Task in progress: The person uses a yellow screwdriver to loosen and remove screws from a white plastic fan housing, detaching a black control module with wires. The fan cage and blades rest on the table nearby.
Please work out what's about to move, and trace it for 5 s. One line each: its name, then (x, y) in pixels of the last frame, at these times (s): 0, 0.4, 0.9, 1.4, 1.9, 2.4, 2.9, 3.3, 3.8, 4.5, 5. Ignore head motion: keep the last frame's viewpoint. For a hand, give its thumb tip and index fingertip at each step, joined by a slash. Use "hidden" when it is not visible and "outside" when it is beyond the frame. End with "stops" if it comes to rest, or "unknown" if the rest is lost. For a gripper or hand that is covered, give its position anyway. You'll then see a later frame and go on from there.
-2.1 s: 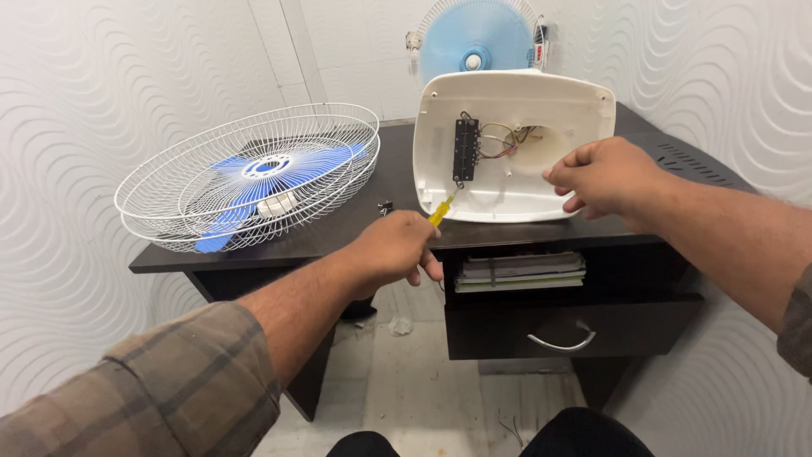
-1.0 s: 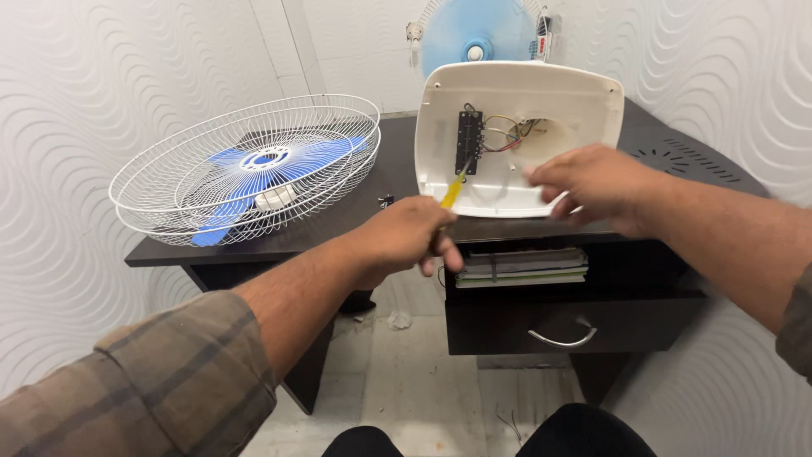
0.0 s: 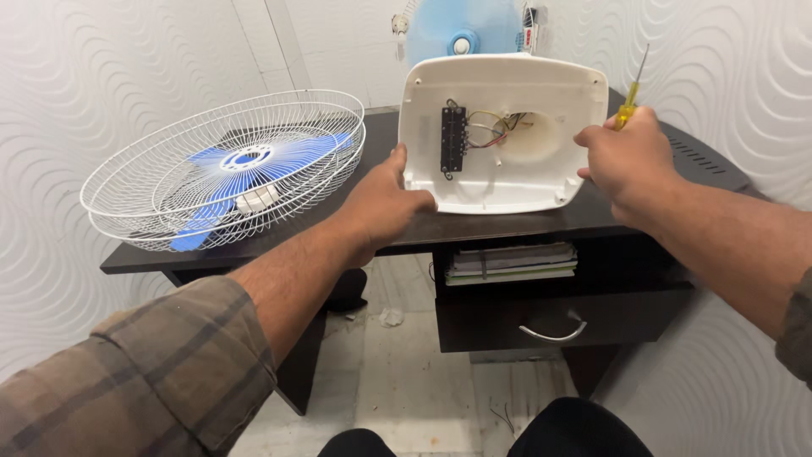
yellow screwdriver: (627, 109) (610, 108) (575, 137) (475, 181) (357, 71) (361, 66) (399, 122) (400, 123) (402, 131) stops
left hand: (433, 204)/(395, 140) (431, 207)/(397, 147) (436, 211)/(417, 162) (474, 218)/(467, 201) (358, 103)/(361, 91) (355, 93)/(362, 92) (399, 149)/(407, 152) (399, 152)/(407, 151) (401, 160)/(408, 157) stops
right hand: (580, 136)/(606, 129) (560, 135)/(590, 125) (567, 151)/(555, 165) (473, 168)/(468, 181) (590, 62)/(613, 51) (597, 49)/(580, 81) (572, 91)/(590, 70) (558, 117)/(601, 69) (561, 115)/(605, 66) (561, 114)/(608, 65) (558, 121)/(606, 68)

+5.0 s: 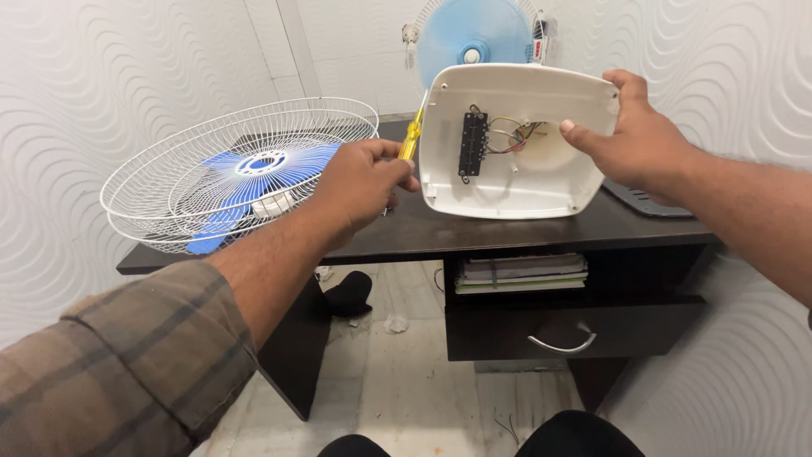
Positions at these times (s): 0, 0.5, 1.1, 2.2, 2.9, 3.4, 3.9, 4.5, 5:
yellow screwdriver: (411, 140) (409, 160) (442, 219) (480, 207) (492, 215) (493, 218) (492, 217) (487, 221) (486, 212)
left hand: (408, 168)/(413, 160) (406, 192)/(407, 177) (433, 243)/(436, 242) (493, 231)/(491, 244) (432, 201)/(419, 147) (425, 201)/(421, 146) (428, 199)/(417, 146) (433, 203)/(422, 150) (508, 237)/(479, 208)
right hand: (568, 129)/(617, 77) (567, 133)/(618, 72) (579, 163)/(635, 138) (479, 205)/(473, 217) (492, 206)/(490, 218) (489, 206)/(489, 218) (487, 205)/(487, 217) (486, 208)/(481, 221) (488, 199)/(479, 212)

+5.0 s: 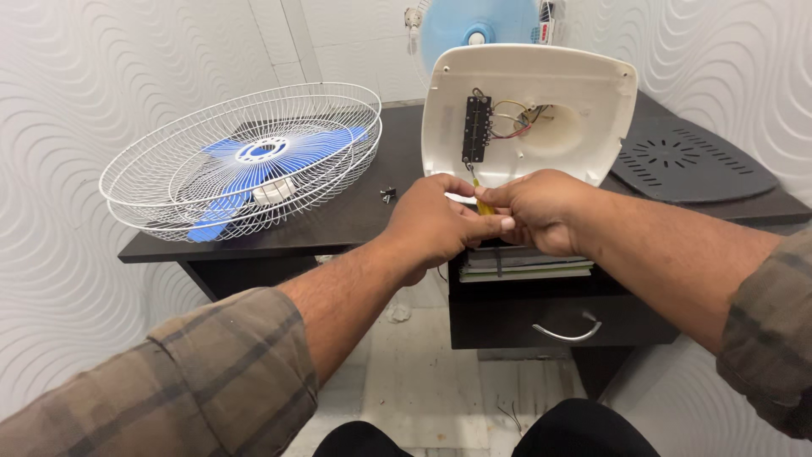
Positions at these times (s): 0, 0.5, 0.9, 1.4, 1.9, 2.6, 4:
yellow screwdriver: (483, 203) (475, 195) stops
left hand: (506, 228)/(476, 199) (495, 217)/(470, 202) (505, 215)/(480, 204) (491, 212)/(491, 216) (488, 208)/(493, 213) (483, 206)/(486, 209) (478, 191)/(482, 199)

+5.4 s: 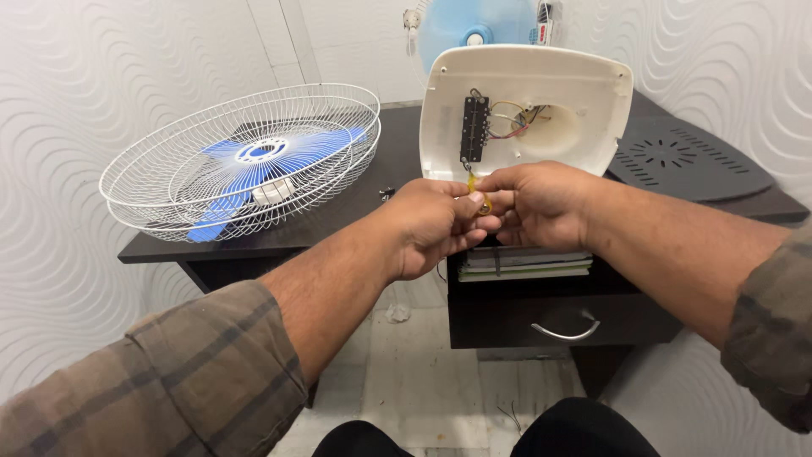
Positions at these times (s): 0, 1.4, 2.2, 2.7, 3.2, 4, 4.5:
left hand: (482, 195)/(495, 201) (478, 195)/(478, 201) (486, 177)/(485, 199) (491, 172)/(480, 183) (489, 189)/(476, 182) (491, 189)/(471, 180) (496, 195)/(475, 182)
right hand: (477, 181)/(472, 198) (477, 173)/(478, 189) (472, 166)/(471, 187) (474, 165)/(473, 176) (481, 170)/(478, 180) (485, 165)/(484, 175) (480, 164)/(481, 180)

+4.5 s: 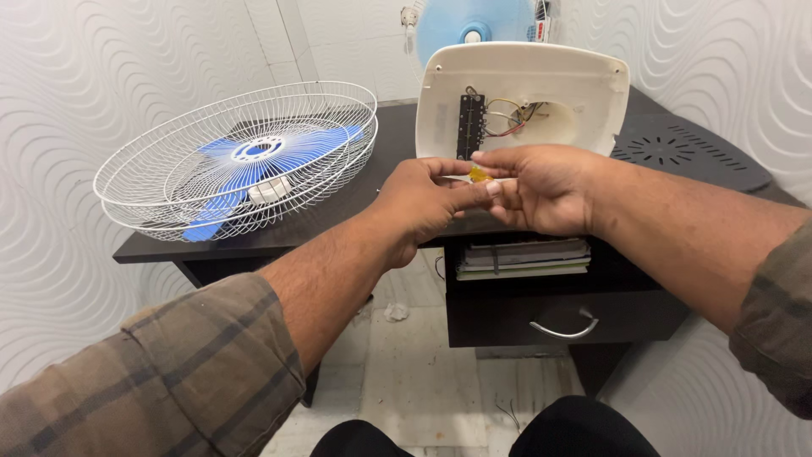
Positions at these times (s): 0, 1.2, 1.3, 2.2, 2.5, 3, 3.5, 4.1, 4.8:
right hand: (480, 158)/(480, 175) (478, 162)/(476, 173) (479, 160)/(474, 174) (479, 169)/(477, 172) (474, 175)/(476, 179) (485, 170)/(482, 176) (485, 166)/(474, 177) (474, 173)/(473, 180) (475, 167)/(474, 179)

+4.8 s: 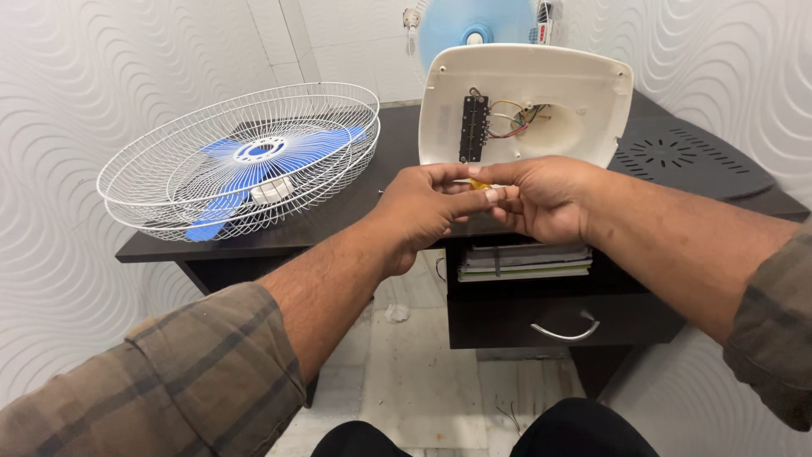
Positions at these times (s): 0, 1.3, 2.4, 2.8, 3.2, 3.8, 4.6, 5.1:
left hand: (495, 199)/(484, 182) (494, 202)/(472, 173) (490, 223)/(466, 182) (493, 215)/(468, 180) stops
right hand: (476, 170)/(475, 182) (479, 176)/(476, 184) (486, 189)/(477, 196) (481, 182)/(475, 194) (478, 185)/(475, 194) (484, 189)/(475, 196) (484, 186)/(479, 193) (478, 184)/(472, 194)

